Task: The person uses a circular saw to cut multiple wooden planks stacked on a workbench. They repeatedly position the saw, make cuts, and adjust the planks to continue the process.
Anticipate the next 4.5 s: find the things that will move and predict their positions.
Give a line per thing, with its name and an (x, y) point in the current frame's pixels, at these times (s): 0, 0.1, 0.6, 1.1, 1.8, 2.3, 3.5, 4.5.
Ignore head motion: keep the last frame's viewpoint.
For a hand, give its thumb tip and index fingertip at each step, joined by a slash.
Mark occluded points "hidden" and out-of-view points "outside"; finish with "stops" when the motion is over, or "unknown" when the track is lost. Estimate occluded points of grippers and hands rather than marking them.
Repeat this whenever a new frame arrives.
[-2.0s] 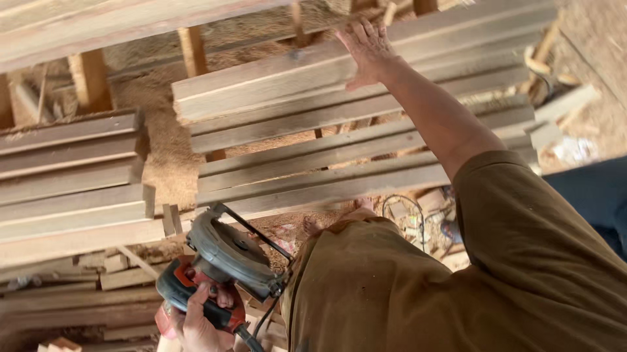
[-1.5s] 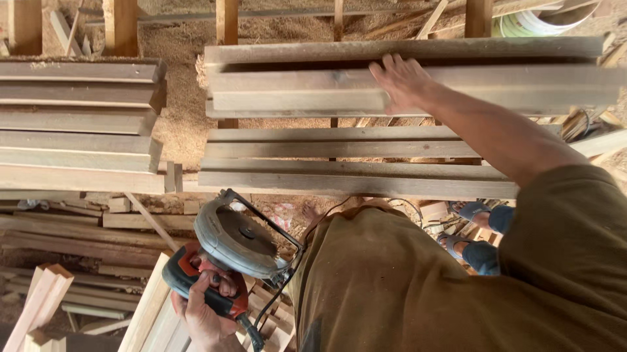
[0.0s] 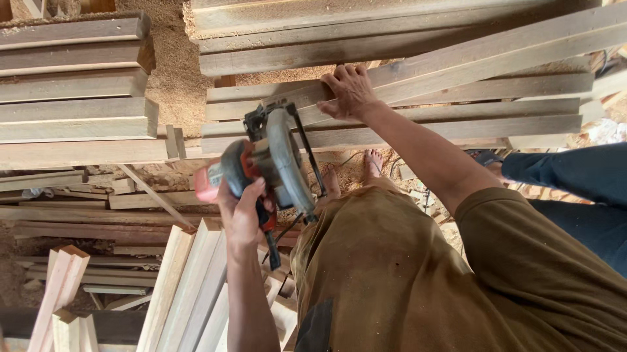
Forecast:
red and grey circular saw: (263, 171) (267, 162) (274, 145) (275, 143) (275, 139) (273, 135) (271, 125) (269, 123)
pair of long pale wooden planks: (431, 73) (426, 77) (420, 81) (423, 82) (421, 82) (419, 82) (419, 82) (437, 79)
left hand: (261, 180)/(252, 166) (264, 168)/(257, 162) (239, 139)/(262, 129) (241, 132)/(264, 121) (242, 129)/(265, 133) (239, 125)/(262, 123) (233, 113)/(256, 112) (226, 105)/(249, 97)
right hand: (320, 107)/(324, 78) (318, 107)/(321, 79) (310, 114)/(319, 86) (313, 114)/(322, 88) (314, 115)/(323, 90) stops

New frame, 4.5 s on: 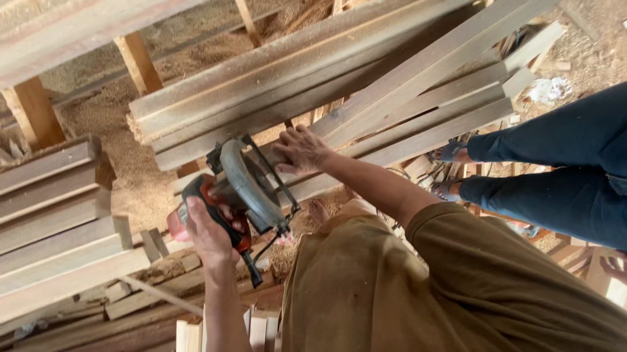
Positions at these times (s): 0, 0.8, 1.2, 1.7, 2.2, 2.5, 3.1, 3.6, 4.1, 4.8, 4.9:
red and grey circular saw: (233, 198) (224, 194) (221, 187) (208, 184) (234, 215) (229, 206) (212, 181) (232, 217) (209, 180) (195, 242) (193, 248)
pair of long pale wooden planks: (367, 110) (357, 110) (357, 110) (358, 109) (354, 108) (354, 110) (355, 110) (354, 110) (353, 112) (365, 107) (372, 107)
left hand: (187, 198)/(208, 180) (187, 189)/(211, 180) (183, 182)/(209, 182) (166, 186)/(197, 177) (201, 220)/(226, 211) (190, 208)/(218, 207) (164, 173)/(196, 181) (189, 220)/(217, 208) (156, 174)/(190, 176) (137, 261)/(164, 232) (135, 280)/(161, 244)
right hand: (273, 169)/(277, 147) (275, 165)/(277, 145) (275, 167)/(276, 146) (276, 165)/(273, 144) (274, 169)/(276, 146) (273, 169)/(277, 146) (271, 168)/(276, 145) (272, 169)/(277, 146) (273, 168)/(277, 144) (334, 150)/(329, 107) (332, 149)/(331, 110)

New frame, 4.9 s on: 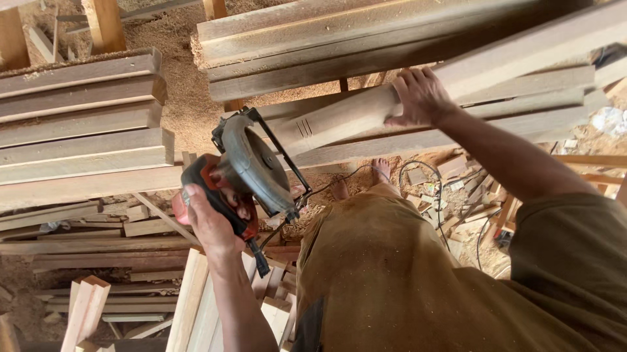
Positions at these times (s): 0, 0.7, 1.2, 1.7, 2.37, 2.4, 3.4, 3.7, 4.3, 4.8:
red and grey circular saw: (240, 176) (237, 215) (243, 215) (252, 220) (253, 222) (253, 221) (251, 211) (272, 206) (334, 186) (356, 166)
pair of long pale wooden planks: (441, 88) (440, 108) (425, 78) (423, 75) (423, 69) (424, 68) (407, 94) (391, 94) (387, 89) (376, 94)
left hand: (186, 188)/(211, 165) (185, 249)/(207, 217) (192, 251)/(213, 220) (204, 252)/(224, 227) (206, 254)/(231, 232) (206, 254)/(230, 232) (192, 224)/(219, 196) (219, 205)/(237, 172) (284, 200)/(298, 177) (322, 172)/(330, 151)
right hand: (384, 124)/(395, 82) (398, 128)/(404, 115) (385, 121)/(375, 75) (392, 117)/(363, 75) (392, 108)/(361, 67) (391, 109)/(361, 67) (467, 60)/(504, 36) (608, 53)/outside (600, 22)/(601, 28) (534, 64)/(564, 42)

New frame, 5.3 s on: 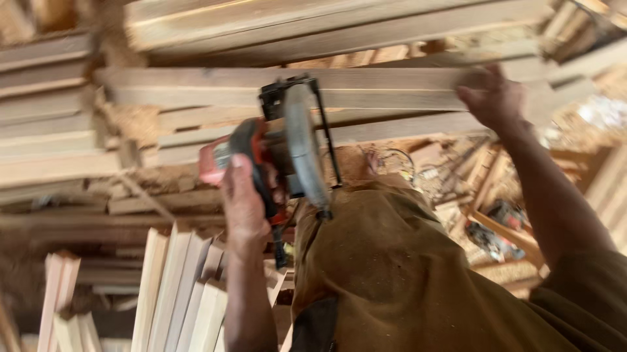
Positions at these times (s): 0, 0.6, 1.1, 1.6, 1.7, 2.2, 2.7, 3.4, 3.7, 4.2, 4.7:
red and grey circular saw: (276, 152) (331, 149) (341, 145) (385, 136) (404, 137) (443, 132) (446, 121) (448, 117) (446, 116) (447, 113) (448, 109)
pair of long pale wooden planks: (318, 88) (328, 102) (306, 104) (324, 101) (329, 97) (337, 98) (342, 98) (338, 95) stops
left hand: (237, 157)/(263, 143) (262, 153)/(294, 150) (280, 147)/(298, 133) (352, 136)/(361, 134) (372, 132)/(378, 129) (419, 115)/(423, 121) (419, 103)/(419, 116) (425, 97)/(418, 112) (423, 94)/(418, 110) (422, 90)/(419, 108) (421, 84)/(420, 102)
right hand: (448, 86)/(471, 66) (461, 92)/(473, 67) (464, 95)/(484, 66) (469, 90)/(475, 65) (463, 91)/(471, 64) (452, 94)/(463, 64) (449, 97)/(459, 67) stops

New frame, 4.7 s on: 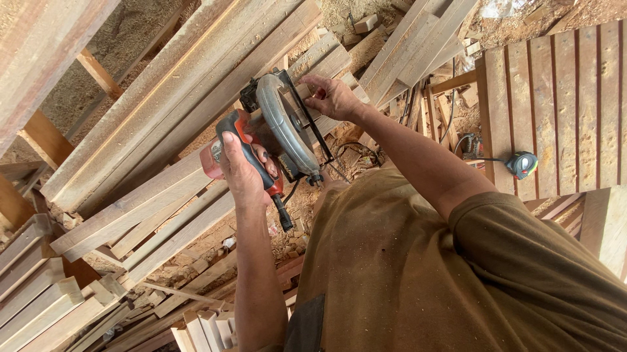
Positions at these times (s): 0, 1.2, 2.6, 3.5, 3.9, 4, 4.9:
red and grey circular saw: (269, 134) (262, 118) (264, 126) (270, 148) (254, 124) (250, 117) (204, 216)
pair of long pale wooden planks: (212, 154) (211, 157) (210, 157) (209, 158) (206, 161) (206, 160) (198, 158)
left hand: (222, 137)/(247, 141) (215, 118)/(241, 124) (215, 127)/(240, 133) (226, 151)/(249, 153) (205, 122)/(231, 128) (201, 115)/(228, 122) (160, 244)/(180, 212)
right hand: (304, 104)/(299, 77) (308, 104)/(303, 80) (302, 101)/(299, 78) (300, 101)/(298, 79) (298, 104)/(298, 80) (298, 105)/(296, 80) (270, 72)/(266, 43)

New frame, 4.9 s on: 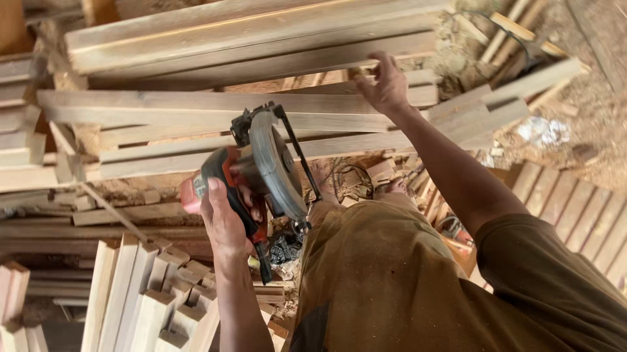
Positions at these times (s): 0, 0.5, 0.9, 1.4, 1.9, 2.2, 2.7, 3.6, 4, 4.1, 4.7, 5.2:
red and grey circular saw: (255, 174) (167, 214) (153, 229) (161, 227) (171, 233) (173, 224) (177, 215) (330, 167) (370, 168) (371, 164) (375, 159) (374, 158)
pair of long pale wooden planks: (245, 110) (232, 105) (215, 107) (373, 18) outside (391, 58) (285, 90) (255, 109) (269, 111) stops
left hand: (209, 178)/(230, 157) (123, 242)/(147, 219) (108, 255)/(141, 235) (105, 256)/(131, 229) (109, 261)/(136, 231) (108, 254)/(136, 223) (120, 237)/(145, 210) (295, 166)/(309, 149) (342, 158)/(352, 162) (343, 155)/(352, 159) (352, 149)/(354, 155) (349, 147)/(352, 155)
right hand: (357, 81)/(368, 55) (206, 117)/(226, 95) (200, 113)/(209, 94) (311, 4)/outside outside (401, 44)/(401, 49) (360, 90)/(365, 93) (400, 121)/(399, 110) (397, 135)/(398, 113) stops

